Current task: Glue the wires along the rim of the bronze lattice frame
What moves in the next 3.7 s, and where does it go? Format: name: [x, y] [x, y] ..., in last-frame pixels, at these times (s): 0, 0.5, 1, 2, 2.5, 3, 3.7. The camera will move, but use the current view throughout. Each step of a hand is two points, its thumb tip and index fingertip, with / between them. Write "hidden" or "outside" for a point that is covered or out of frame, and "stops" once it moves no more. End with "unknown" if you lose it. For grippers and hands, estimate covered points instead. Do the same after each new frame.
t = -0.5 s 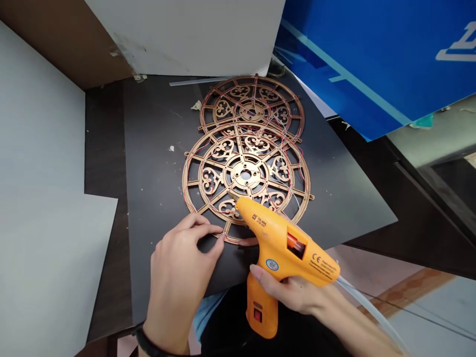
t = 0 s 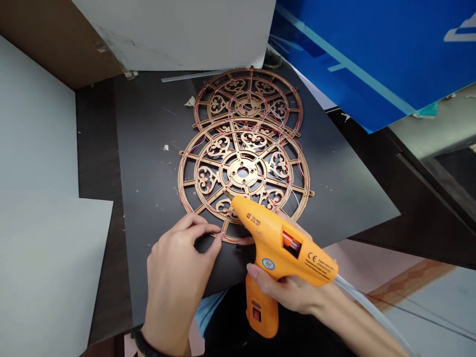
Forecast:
orange hot glue gun: [277, 250] [269, 255] [261, 259] [257, 262] [297, 247] [349, 229] [354, 229]

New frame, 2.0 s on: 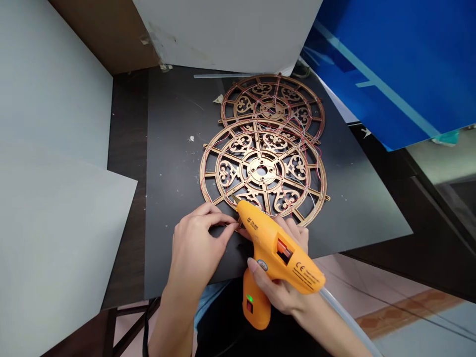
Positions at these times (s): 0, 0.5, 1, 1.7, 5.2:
orange hot glue gun: [271, 254] [314, 244] [367, 233] [373, 232] hidden

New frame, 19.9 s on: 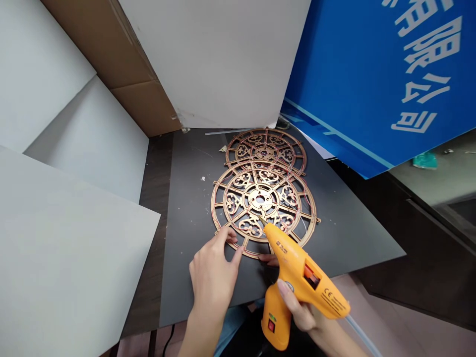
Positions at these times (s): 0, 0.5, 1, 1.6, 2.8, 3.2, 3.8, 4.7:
orange hot glue gun: [297, 275] [296, 274] [295, 274] [296, 275] [277, 279] stops
left hand: [236, 246]/[234, 242] [238, 244]/[240, 239] [240, 245]/[249, 243] [239, 246]/[242, 243] [239, 245]/[243, 249] [239, 245]/[242, 249] [239, 247]/[241, 250] [237, 247]/[229, 241]
right hand: [278, 278]/[275, 272] [278, 278]/[271, 266] [276, 279]/[270, 267] [276, 279]/[272, 266] [262, 284]/[261, 281] unknown

